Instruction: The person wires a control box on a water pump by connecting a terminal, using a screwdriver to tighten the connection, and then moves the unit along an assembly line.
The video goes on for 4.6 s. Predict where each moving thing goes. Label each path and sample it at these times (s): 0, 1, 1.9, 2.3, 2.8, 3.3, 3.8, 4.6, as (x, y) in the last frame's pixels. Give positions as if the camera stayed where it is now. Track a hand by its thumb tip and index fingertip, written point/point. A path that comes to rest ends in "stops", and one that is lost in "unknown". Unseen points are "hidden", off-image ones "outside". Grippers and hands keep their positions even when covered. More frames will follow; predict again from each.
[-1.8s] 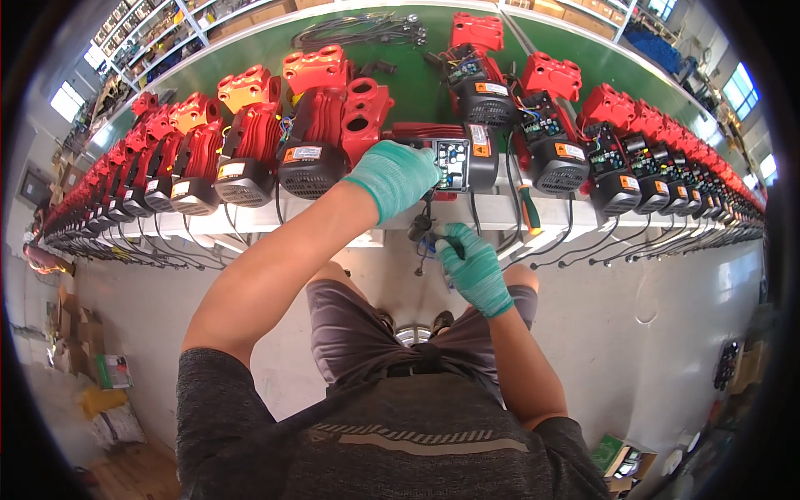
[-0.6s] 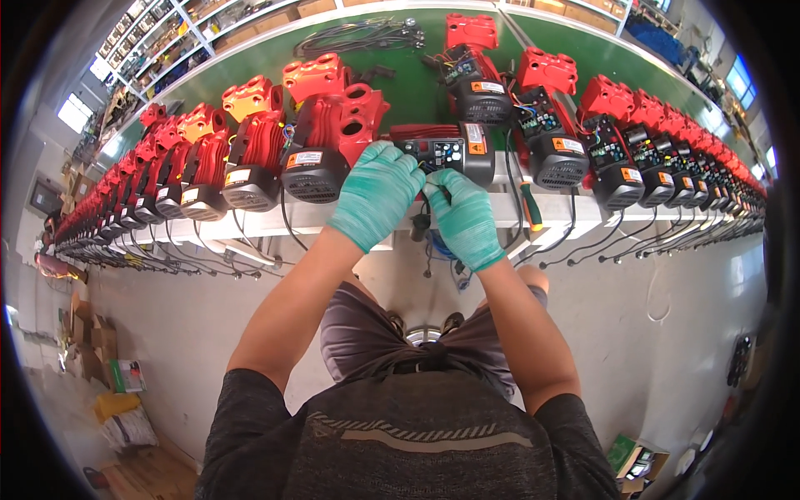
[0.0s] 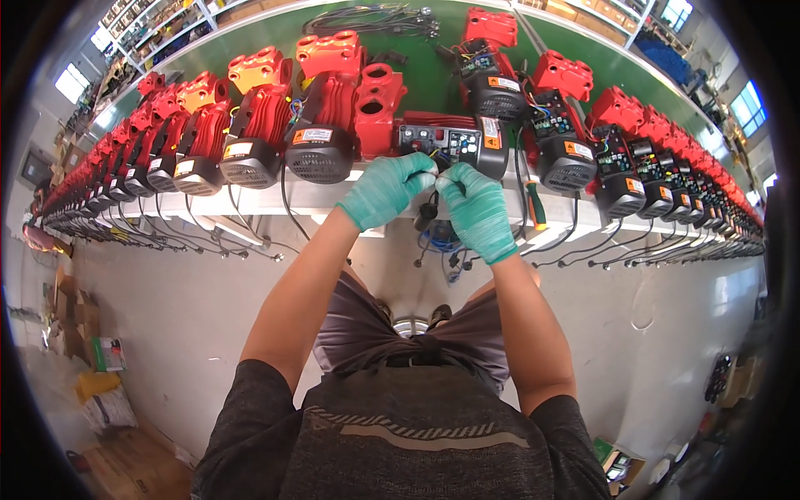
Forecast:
right hand: (444, 181)/(444, 180) (466, 175)/(465, 168) (451, 181)/(445, 173) (454, 178)/(449, 170) (442, 179)/(443, 182) (444, 190)/(444, 169) (437, 187)/(439, 179) (451, 185)/(442, 175)

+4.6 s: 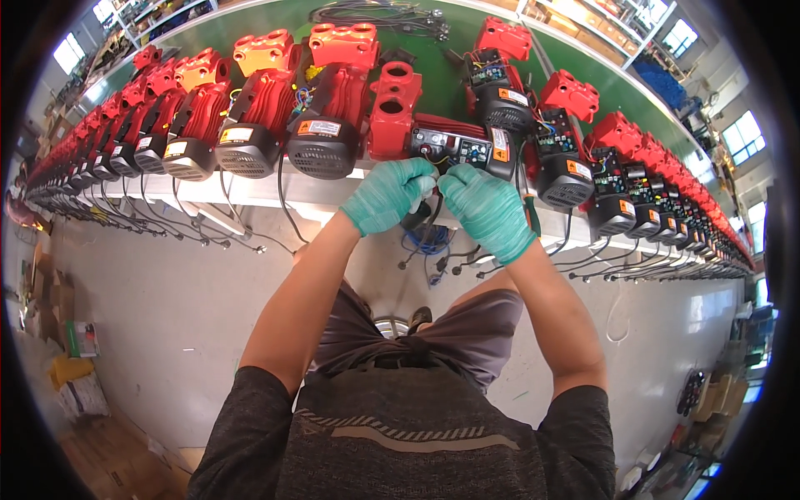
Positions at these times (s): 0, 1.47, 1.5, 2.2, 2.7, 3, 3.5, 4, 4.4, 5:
left hand: (433, 181)/(436, 181) (430, 183)/(437, 181) (431, 183)/(437, 181) (428, 183)/(432, 176) (430, 178)/(434, 173) (433, 184)/(435, 178) (434, 210)/(438, 196) (430, 218)/(434, 196) (435, 213)/(438, 197) (440, 201)/(446, 190)
right hand: (456, 192)/(448, 181) (453, 192)/(443, 173) (455, 192)/(445, 177) (439, 186)/(440, 186) (447, 183)/(447, 172) (448, 186)/(450, 184) (405, 62)/(394, 59) (379, 78)/(378, 74) (427, 73)/(419, 70) (402, 80)/(397, 79)

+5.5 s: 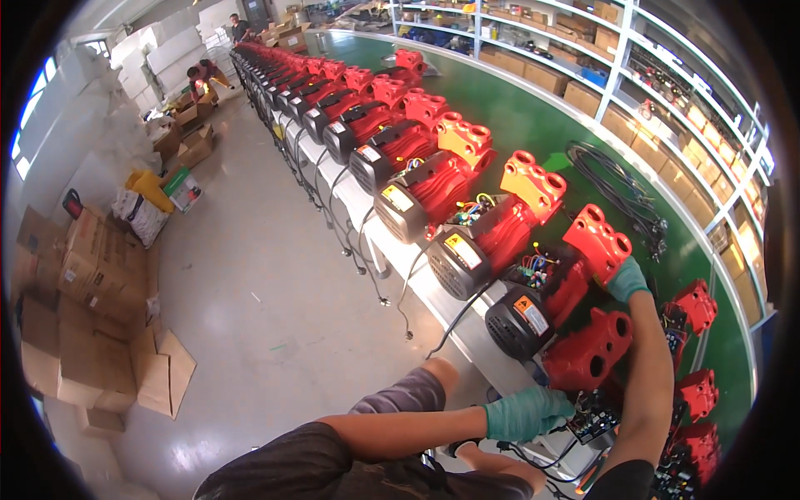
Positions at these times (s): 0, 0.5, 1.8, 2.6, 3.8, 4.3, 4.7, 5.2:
small yellow wire cap: hidden (648, 325) (564, 411) hidden (561, 406) stops
left hand: (555, 419)/(569, 415) (557, 407)/(562, 400) stops
right hand: (603, 274)/(601, 262) (645, 336)/(646, 322) (568, 420)/(572, 416) (562, 415)/(564, 417) (561, 418)/(571, 412) (569, 419)/(575, 411) (564, 411)/(563, 413) (562, 419)/(574, 409)

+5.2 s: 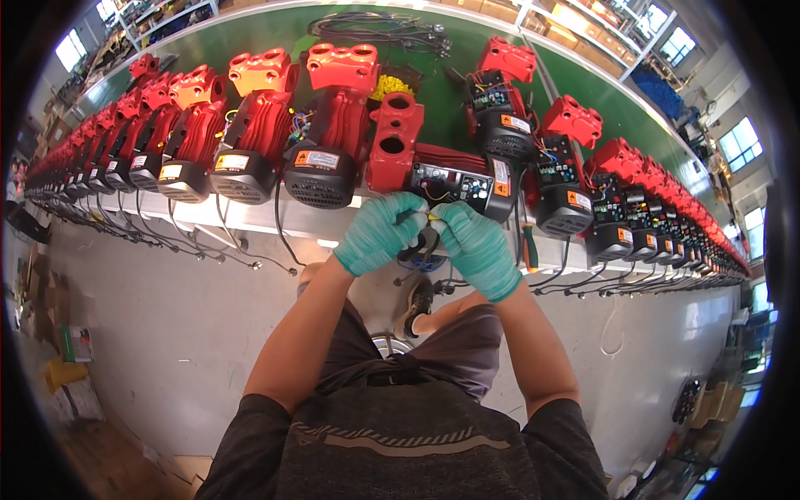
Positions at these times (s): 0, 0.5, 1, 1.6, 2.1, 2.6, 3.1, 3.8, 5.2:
red and black water pump: (438, 171) (438, 171) (438, 171) (438, 171) (438, 171) (438, 171) (442, 172) (435, 180) (430, 135)
left hand: (423, 217)/(426, 212) (422, 219)/(424, 213) (422, 217)/(424, 213) (421, 220)/(424, 214) (423, 217)/(423, 214) (417, 233)/(421, 202) (387, 193)/(357, 137) (396, 139)/(387, 92) (362, 174)/(377, 151)
right hand: (438, 226)/(440, 208) (435, 213)/(436, 218) (436, 216)/(437, 207) (433, 219)/(439, 223) (430, 211)/(424, 226) (474, 217)/(469, 228) (511, 200)/(518, 186) (454, 235)/(507, 181) (407, 210)/(464, 167)

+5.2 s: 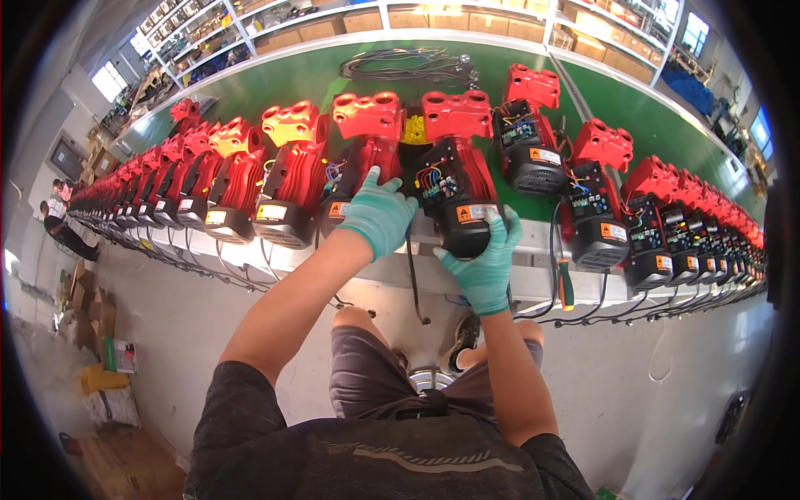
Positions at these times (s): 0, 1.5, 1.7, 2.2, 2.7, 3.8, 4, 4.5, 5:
red and black water pump: (456, 177) (447, 175) (449, 175) (455, 174) (445, 170) (436, 159) stops
left hand: (396, 220)/(409, 195) (403, 262)/(417, 250) (408, 257)/(417, 234) (417, 231)/(413, 208) (404, 234)/(408, 194) (416, 224)/(418, 159) (415, 224)/(415, 158) (416, 225)/(417, 158) (421, 213)/(420, 154)
right hand: (440, 252)/(491, 207) (430, 256)/(488, 209) (432, 255)/(490, 208) (430, 249)/(485, 205) (452, 205)/(475, 191) (571, 250)/(613, 215) (569, 243)/(610, 214) (566, 236)/(605, 217) (555, 247)/(598, 212)

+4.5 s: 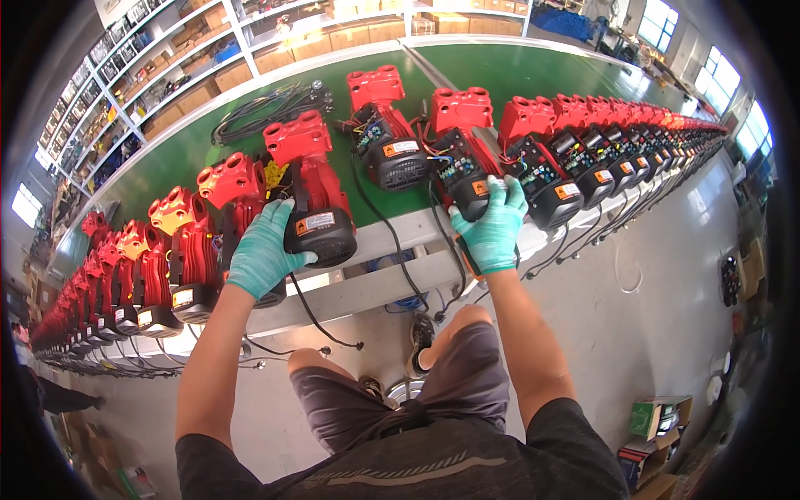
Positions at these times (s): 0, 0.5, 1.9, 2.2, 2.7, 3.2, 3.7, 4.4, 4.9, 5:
red and black water pump: (468, 155) (462, 154) (472, 145) (472, 147) (458, 115) stops
red and black water pump: (386, 127) (386, 127) (386, 127) (386, 127) (386, 127) (375, 126) (373, 132) (403, 192) (418, 197) (418, 197)
left hand: (308, 261)/(286, 200) (306, 249)/(284, 196) (433, 145)/(432, 140) (424, 163)/(430, 139) (434, 174)/(436, 145) (372, 174)/(355, 154) (372, 158)/(353, 156) (432, 252)/(399, 232) (367, 152)/(349, 123) (386, 124)/(365, 91)
right hand: (457, 211)/(488, 177) (451, 225)/(479, 174) (459, 213)/(477, 166) (454, 211)/(467, 167) (447, 177)/(458, 133) (451, 163)/(461, 131) (391, 144)/(406, 143) (444, 206)/(443, 202) (505, 232)/(502, 218) (487, 246)/(485, 228)

